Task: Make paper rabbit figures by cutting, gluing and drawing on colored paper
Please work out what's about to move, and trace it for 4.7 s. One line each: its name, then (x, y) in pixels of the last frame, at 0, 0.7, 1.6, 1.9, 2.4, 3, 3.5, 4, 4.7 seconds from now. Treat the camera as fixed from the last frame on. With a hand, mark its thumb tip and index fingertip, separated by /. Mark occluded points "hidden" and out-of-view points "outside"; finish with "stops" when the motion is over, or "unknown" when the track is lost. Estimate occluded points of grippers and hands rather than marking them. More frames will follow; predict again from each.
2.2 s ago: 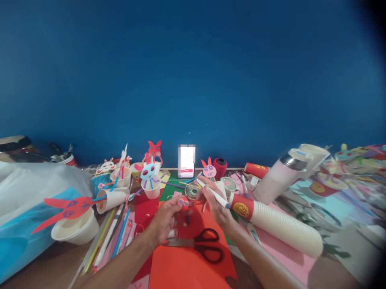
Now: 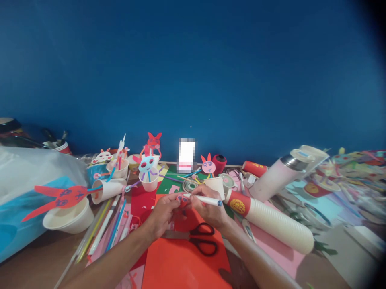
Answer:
white marker with blue end: (205, 199) (208, 198) (208, 197) (208, 198) (208, 197) (204, 195) (202, 195) (208, 192) (202, 202)
left hand: (185, 201)/(188, 196) (185, 199)/(188, 194) (184, 199)/(187, 194) (184, 199)/(187, 194) (184, 199)/(187, 194) (183, 199)/(184, 189) (186, 200)/(188, 192) (184, 198)/(186, 194) (183, 198)/(183, 193)
right hand: (193, 196)/(193, 200) (195, 194)/(194, 196) (196, 193)/(196, 197) (194, 195)/(195, 198) (197, 193)/(196, 196) (193, 194)/(191, 185) (192, 196)/(191, 184) (202, 188)/(193, 187) (193, 197)/(192, 197)

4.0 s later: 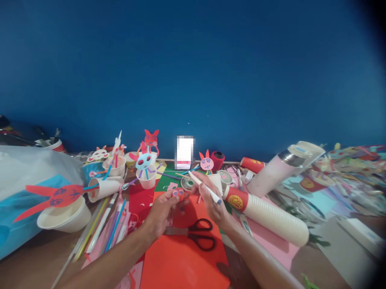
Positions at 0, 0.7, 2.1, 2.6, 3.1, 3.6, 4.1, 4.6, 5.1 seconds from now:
white marker with blue end: (206, 189) (200, 199) (203, 196) (203, 197) (204, 196) (203, 196) (206, 193) (205, 192) (202, 196)
right hand: (200, 185)/(191, 184) (191, 194)/(190, 194) (194, 191)/(192, 191) (193, 193)/(192, 194) (195, 192)/(193, 191) (194, 193)/(192, 193) (197, 187)/(193, 179) (197, 187)/(194, 177) (194, 192)/(192, 192)

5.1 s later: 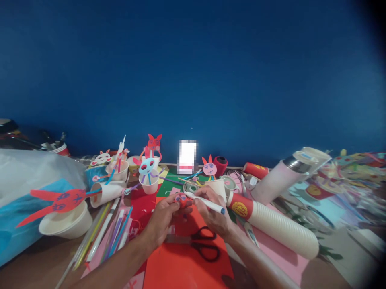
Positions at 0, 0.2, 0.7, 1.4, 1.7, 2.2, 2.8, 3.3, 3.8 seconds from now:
white marker with blue end: (206, 202) (205, 204) (205, 204) (209, 196) (206, 197) (204, 197) (204, 196) (198, 204) (199, 207)
small red paper rabbit face: (182, 200) (183, 200) (184, 201) (179, 197) (181, 197) (184, 201) (185, 199) (175, 192) (173, 191)
left hand: (184, 201)/(187, 196) (184, 202)/(187, 198) (184, 203)/(187, 198) (180, 199)/(180, 195) (183, 201)/(185, 195) (187, 204)/(189, 195) (186, 203)/(186, 200) (175, 194)/(173, 194) (174, 196)/(174, 195)
right hand: (198, 198)/(196, 199) (195, 201)/(195, 202) (196, 200)/(194, 199) (201, 191)/(198, 185) (197, 196)/(195, 189) (194, 200)/(193, 191) (194, 198)/(195, 189) (192, 206)/(190, 191) (194, 208)/(191, 197)

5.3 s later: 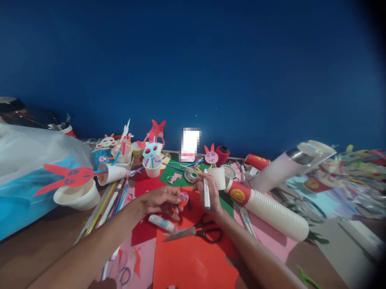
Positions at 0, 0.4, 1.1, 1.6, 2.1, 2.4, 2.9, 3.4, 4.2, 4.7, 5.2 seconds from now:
white marker with blue end: (206, 192) (196, 201) (204, 198) (199, 195) (197, 198) (197, 197) (197, 198) (199, 199) (193, 193) (195, 195) (194, 200)
small red paper rabbit face: (183, 197) (177, 181) (177, 180) (177, 180) (178, 181) (178, 181) (178, 180) (177, 179) stops
left hand: (182, 201)/(181, 201) (177, 185)/(176, 184) (178, 184)/(175, 185) (178, 184)/(175, 184) (178, 184)/(178, 185) (179, 184)/(178, 185) (178, 182)/(177, 184) (178, 182)/(175, 185) stops
right hand: (199, 182)/(198, 175) (188, 193)/(188, 185) (196, 190)/(189, 181) (189, 191)/(190, 189) (186, 193)/(187, 189) (189, 190)/(189, 187) (188, 190)/(187, 184) (189, 194)/(186, 184) (189, 194)/(188, 183) (189, 195)/(188, 186) (188, 197)/(186, 190)

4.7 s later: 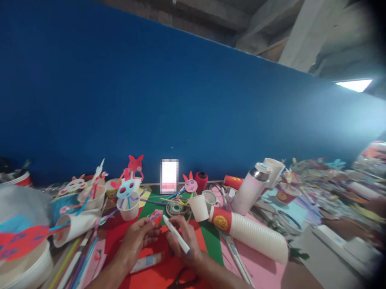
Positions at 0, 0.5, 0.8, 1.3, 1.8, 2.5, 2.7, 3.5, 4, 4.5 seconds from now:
white marker with blue end: (177, 234) (176, 241) (178, 242) (176, 245) (173, 243) (174, 241) (174, 243) stops
right hand: (171, 235)/(170, 224) (170, 238)/(167, 230) (172, 240)/(167, 232) (170, 244)/(166, 230) (167, 241)/(164, 229) (167, 239)/(165, 229) (167, 240)/(165, 230) (168, 237)/(167, 229) (169, 236)/(168, 228) (167, 238)/(165, 233)

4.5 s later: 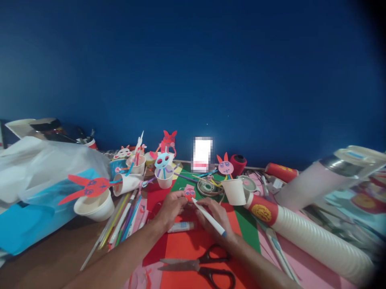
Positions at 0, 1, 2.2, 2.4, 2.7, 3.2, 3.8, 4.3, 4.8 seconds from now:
white marker with blue end: (209, 218) (212, 220) (198, 190) (182, 183) (178, 183) (176, 179) (172, 176) (165, 174) (163, 173)
paper cup with light blue rabbit figure: (164, 169) (164, 169) (164, 169) (164, 169) (163, 171) (166, 169) (163, 168) (157, 165) (153, 165)
right hand: (199, 211)/(197, 205) (202, 209)/(196, 204) (191, 183)/(186, 179) (177, 180)/(171, 176) (174, 180)/(167, 176) (173, 175)/(167, 170) (169, 172)/(163, 166) (162, 170)/(156, 164) (161, 170)/(154, 165)

